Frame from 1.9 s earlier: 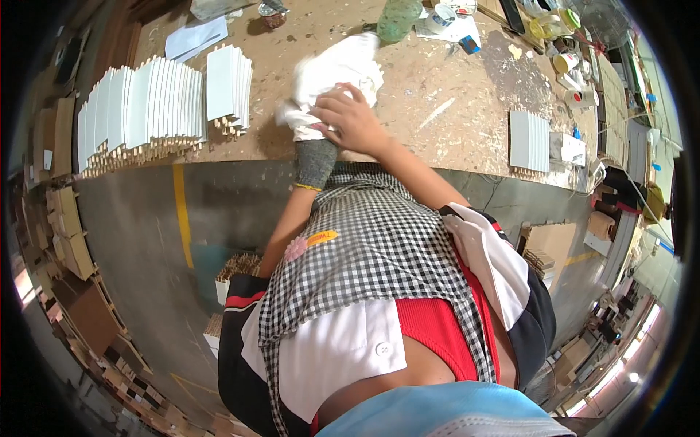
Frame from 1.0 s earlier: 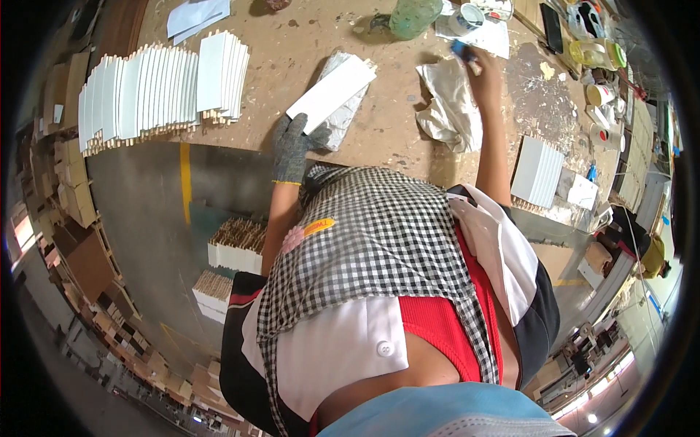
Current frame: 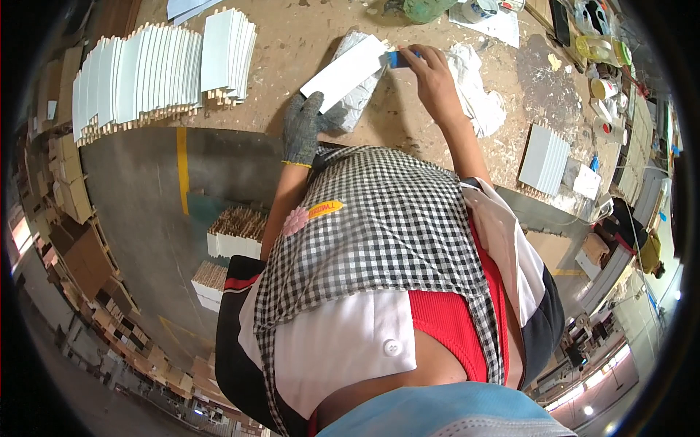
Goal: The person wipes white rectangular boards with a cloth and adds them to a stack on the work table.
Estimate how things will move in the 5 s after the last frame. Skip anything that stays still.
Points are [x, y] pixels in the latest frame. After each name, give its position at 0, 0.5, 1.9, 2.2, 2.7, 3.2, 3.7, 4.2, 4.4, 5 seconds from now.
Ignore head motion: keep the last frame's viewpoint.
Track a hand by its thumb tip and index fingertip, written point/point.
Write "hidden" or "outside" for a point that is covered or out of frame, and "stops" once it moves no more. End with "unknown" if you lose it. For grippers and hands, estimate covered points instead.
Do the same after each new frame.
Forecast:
white cloth: [475, 93] [475, 93] [402, 112] [445, 91] [439, 125] [537, 133] [514, 102] [366, 83] [446, 95] [378, 18]
small blue scraper: [399, 59] [427, 50] [497, 32] stops
white doweled board: [346, 72] [347, 72] [363, 139] [217, 32] [225, 29] stops
white doweled board: [533, 155] [533, 155] [533, 155] [533, 155] [533, 155] [549, 131] [521, 76] [351, 49] [353, 67] [357, 68]
left hand: [317, 97]/[322, 92] [319, 94]/[323, 88] [334, 181]/[333, 166] [237, 62]/[199, 49] [242, 36]/[193, 22] outside [374, 45]/[359, 18] [335, 97]/[331, 78] [375, 111]/[338, 68] [364, 106]/[327, 69]
right hand: [422, 73]/[404, 50] [445, 64]/[433, 43] [411, 80]/[424, 77] [466, 91]/[457, 94] [439, 152]/[435, 130] [537, 142]/[549, 140] [511, 113]/[511, 115] [367, 92]/[394, 69] [452, 91]/[479, 79] [377, 37]/[378, 27]

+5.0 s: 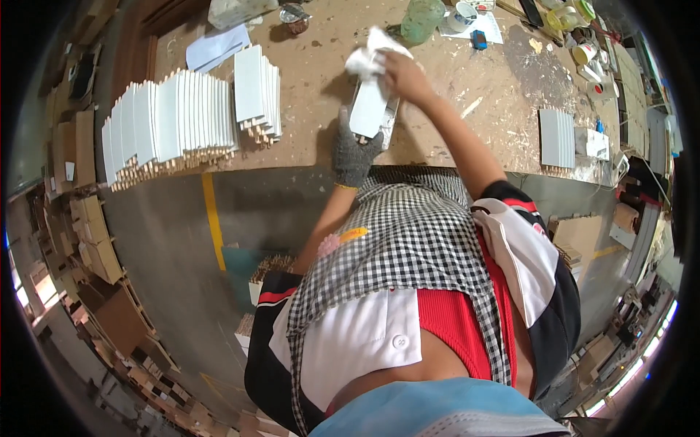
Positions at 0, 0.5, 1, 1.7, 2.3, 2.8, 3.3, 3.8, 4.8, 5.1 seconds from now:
white cloth: [376, 57] [384, 51] [365, 137] [392, 69] [380, 110] [427, 89] [519, 147] [545, 160] [439, 90] [411, 105]
white doweled board: [370, 105] [369, 103] [390, 107] [375, 121] [374, 127] [388, 151] [248, 85] [250, 91] stops
white doweled board: [547, 138] [547, 138] [547, 138] [547, 138] [547, 138] [547, 138] [547, 138] [545, 127] [378, 95] [370, 117]
left hand: [382, 137]/[345, 110] [376, 140]/[345, 114] [354, 124]/[378, 119] [342, 128]/[370, 124] [386, 147]/[380, 138] [361, 187]/[376, 163] [262, 102]/[225, 98] [262, 92]/[229, 84] [389, 129]/[375, 105] [382, 146]/[352, 120]
right hand: [380, 74]/[378, 64] [392, 64]/[396, 60] [375, 158]/[360, 146] [392, 93]/[393, 82] [382, 129]/[384, 116] [438, 91]/[436, 85] [504, 132]/[516, 125] [543, 146]/[550, 142] [439, 85]/[441, 75] [391, 119]/[409, 94]

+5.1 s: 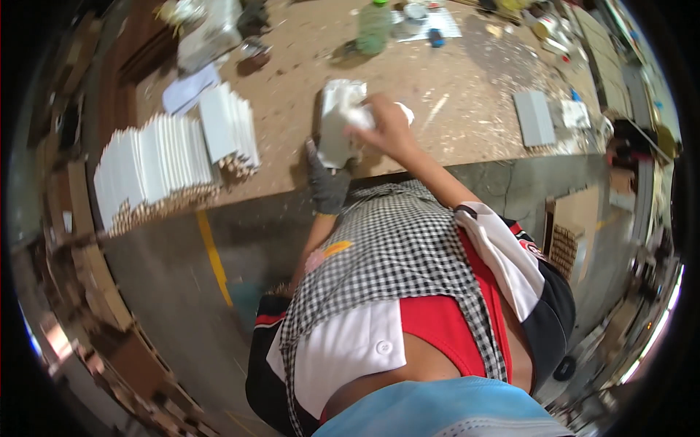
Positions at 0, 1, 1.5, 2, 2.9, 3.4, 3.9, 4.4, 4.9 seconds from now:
white cloth: [366, 114] [314, 163] [329, 132] [383, 87] [379, 12] [375, 1] [454, 44] outside [325, 127]
white doweled board: [335, 133] [327, 128] [329, 145] [330, 142] [331, 141] [330, 153] [354, 160] [353, 150] [349, 139]
left hand: [351, 160]/[318, 140] [342, 167]/[322, 148] [342, 156]/[319, 144] [314, 157]/[335, 152] [306, 164]/[332, 152] [304, 172]/[333, 159] [335, 171]/[355, 147] [338, 161]/[343, 146] [317, 158]/[331, 148]
right hand: [348, 132]/[363, 103] [335, 183]/[325, 176] [339, 158]/[326, 151] [393, 102]/[388, 96] [391, 16]/[389, 13] [382, 7]/outside [401, 30]/[398, 27] outside [338, 154]/[324, 145]

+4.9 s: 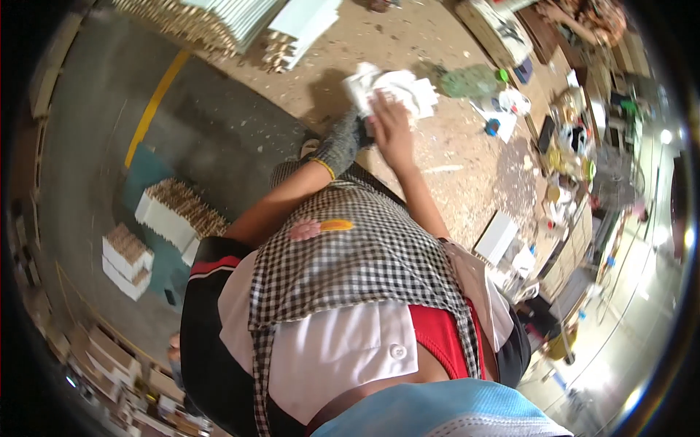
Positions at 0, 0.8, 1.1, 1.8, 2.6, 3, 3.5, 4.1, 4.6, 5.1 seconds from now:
white cloth: [392, 92] [465, 134] [425, 77] [416, 79] [449, 195] [463, 220] [467, 227] [457, 202] [430, 178] [473, 223]
white doweled board: [400, 119] [405, 104] [389, 107] [363, 61] [322, 1] outside stops
white doweled board: [492, 236] [492, 236] [492, 236] [492, 236] [492, 236] [492, 236] [492, 236] [494, 179] [459, 125] [456, 102]
left hand: [355, 105]/[369, 109] [383, 114]/[380, 108] [369, 115]/[369, 110] [370, 122]/[367, 112] [294, 40]/[304, 13] [331, 3]/outside outside [382, 23]/[376, 4] [450, 122]/[458, 106] [451, 157]/[452, 134]
right hand: [376, 120]/[373, 102] [479, 139]/[478, 130] [417, 94]/[420, 83] [399, 109]/[402, 97] [477, 200]/[465, 197] [489, 215]/[497, 220] [486, 229]/[491, 242] [483, 194]/[467, 189] [457, 169]/[447, 172] [499, 230]/[489, 216]

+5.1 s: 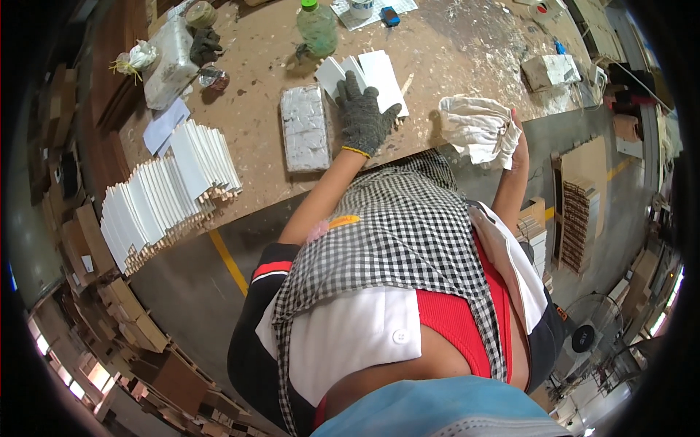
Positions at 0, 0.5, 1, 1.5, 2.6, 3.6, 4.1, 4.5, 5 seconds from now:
white cloth: [479, 130] [467, 102] [430, 82] [296, 85] [299, 139] [454, 56] [460, 77] [453, 81] [279, 150]
white doweled board: [335, 83] [340, 93] [313, 116] [297, 153] [298, 171] [175, 196] [173, 213] stops
white doweled board: [354, 74] [354, 74] [354, 74] [354, 74] [354, 74] [354, 74] [308, 132] [284, 153] [251, 168]
left hand: [397, 109]/[376, 91] [370, 124]/[362, 101] [290, 137]/[301, 126] [295, 164]/[297, 153] [328, 176]/[288, 163] [216, 186]/[183, 203] [364, 142]/[339, 116] [337, 150]/[313, 129] [321, 175]/[289, 154]
right hand: [509, 109]/[486, 107] [495, 96]/[476, 88] [457, 69]/[439, 68] [321, 80]/[331, 81] [311, 150]/[306, 137] [475, 55]/[463, 44] [488, 67]/[479, 53] [476, 68]/[464, 55] [300, 174]/[288, 159]

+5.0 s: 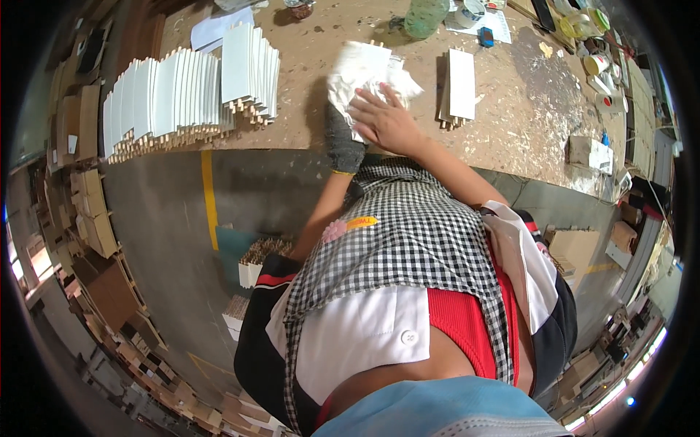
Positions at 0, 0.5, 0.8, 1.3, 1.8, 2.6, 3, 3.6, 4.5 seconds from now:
white cloth: [366, 79] [434, 34] [344, 102] [345, 109] [425, 106] stops
small blue scraper: [486, 37] [486, 37] [486, 37] [486, 37] [486, 37] [379, 79] [398, 62] [494, 40] [477, 19]
white doweled board: [369, 68] [352, 96] [359, 113] [356, 106] [353, 99] [347, 104] [351, 103] [344, 104] [220, 74]
white doweled board: [462, 84] [462, 84] [462, 84] [462, 84] [462, 84] [462, 84] [462, 84] [462, 84] [448, 71]
left hand: [378, 128]/[350, 95] [331, 116]/[351, 110] [345, 113]/[363, 105] [336, 121]/[356, 116] [326, 121]/[339, 119] [318, 123]/[332, 122] [320, 122]/[334, 121] [311, 131]/[317, 120] [232, 113]/[213, 106]
right hand: [361, 117]/[354, 98] [440, 33]/[435, 27] [359, 105]/[355, 95] [350, 118]/[342, 109] [461, 49]/[460, 53] [413, 78]/[382, 67] [422, 69]/[393, 56] [489, 46]/[493, 29] [447, 81]/[474, 65]

